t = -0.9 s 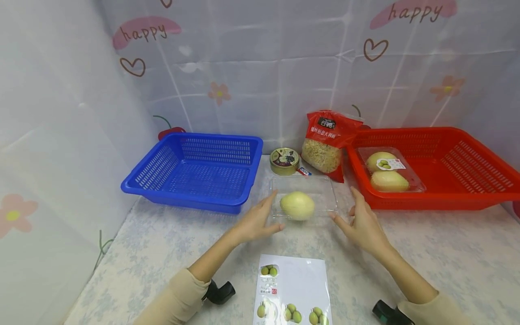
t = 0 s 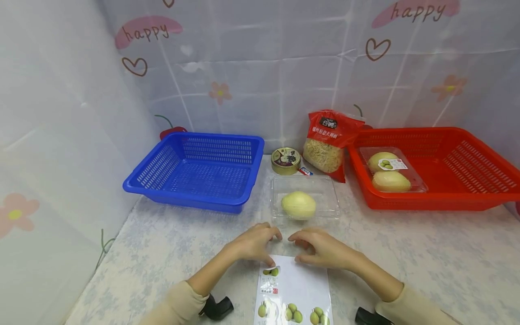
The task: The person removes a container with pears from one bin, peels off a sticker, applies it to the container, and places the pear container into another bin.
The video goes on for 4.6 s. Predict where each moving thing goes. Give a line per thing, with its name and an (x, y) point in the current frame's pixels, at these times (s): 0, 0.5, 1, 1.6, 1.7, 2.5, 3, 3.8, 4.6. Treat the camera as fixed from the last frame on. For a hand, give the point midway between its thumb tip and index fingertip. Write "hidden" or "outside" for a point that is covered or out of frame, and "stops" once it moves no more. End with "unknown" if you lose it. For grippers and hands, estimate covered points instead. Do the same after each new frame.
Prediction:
pear label sticker: (270, 279) (270, 279) (270, 278) (271, 281) (272, 280) (271, 265) (272, 260) (301, 213) (306, 191)
left hand: (280, 254) (280, 260) (271, 260) (269, 257) (269, 257) (273, 253) (274, 248) (295, 205) (300, 180)
right hand: (296, 251) (289, 261) (281, 269) (276, 280) (278, 275) (278, 256) (279, 254) (306, 202) (314, 196)

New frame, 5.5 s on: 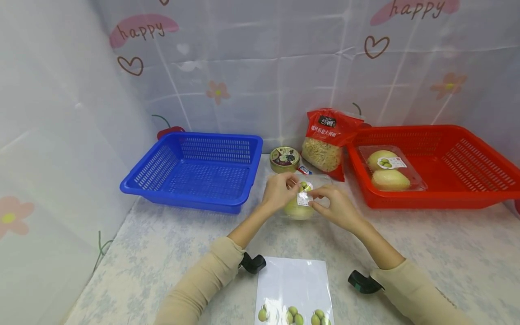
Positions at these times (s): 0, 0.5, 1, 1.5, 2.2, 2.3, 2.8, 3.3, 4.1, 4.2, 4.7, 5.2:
clear plastic container with one pear: (301, 206) (301, 206) (301, 206) (302, 203) (301, 207) (302, 206) (302, 210) (302, 210) (298, 211) (302, 214) (305, 216) (323, 177)
pear label sticker: (305, 194) (304, 195) (304, 197) (304, 197) (304, 200) (304, 200) (305, 201) (305, 201) (305, 204) (309, 202) (311, 199) (332, 168)
left hand: (302, 185) (301, 187) (305, 200) (305, 196) (303, 200) (302, 201) (299, 207) (299, 201) (301, 205) (303, 205) (294, 202) (308, 181)
right hand: (312, 200) (311, 202) (310, 198) (308, 196) (313, 205) (314, 207) (314, 217) (318, 221) (338, 199) (334, 201) (331, 203) (356, 177)

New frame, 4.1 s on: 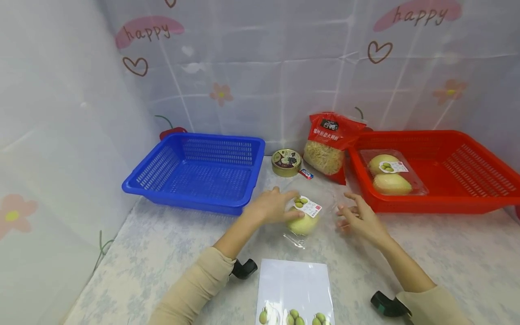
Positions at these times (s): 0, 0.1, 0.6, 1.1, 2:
clear plastic container with one pear: (306, 211) (309, 214) (311, 215) (328, 175) (402, 145)
pear label sticker: (307, 206) (311, 205) (314, 201) (335, 170) (412, 137)
left hand: (303, 207) (305, 207) (296, 204) (311, 183) (384, 161)
right hand: (340, 201) (336, 204) (333, 206) (359, 180) (440, 145)

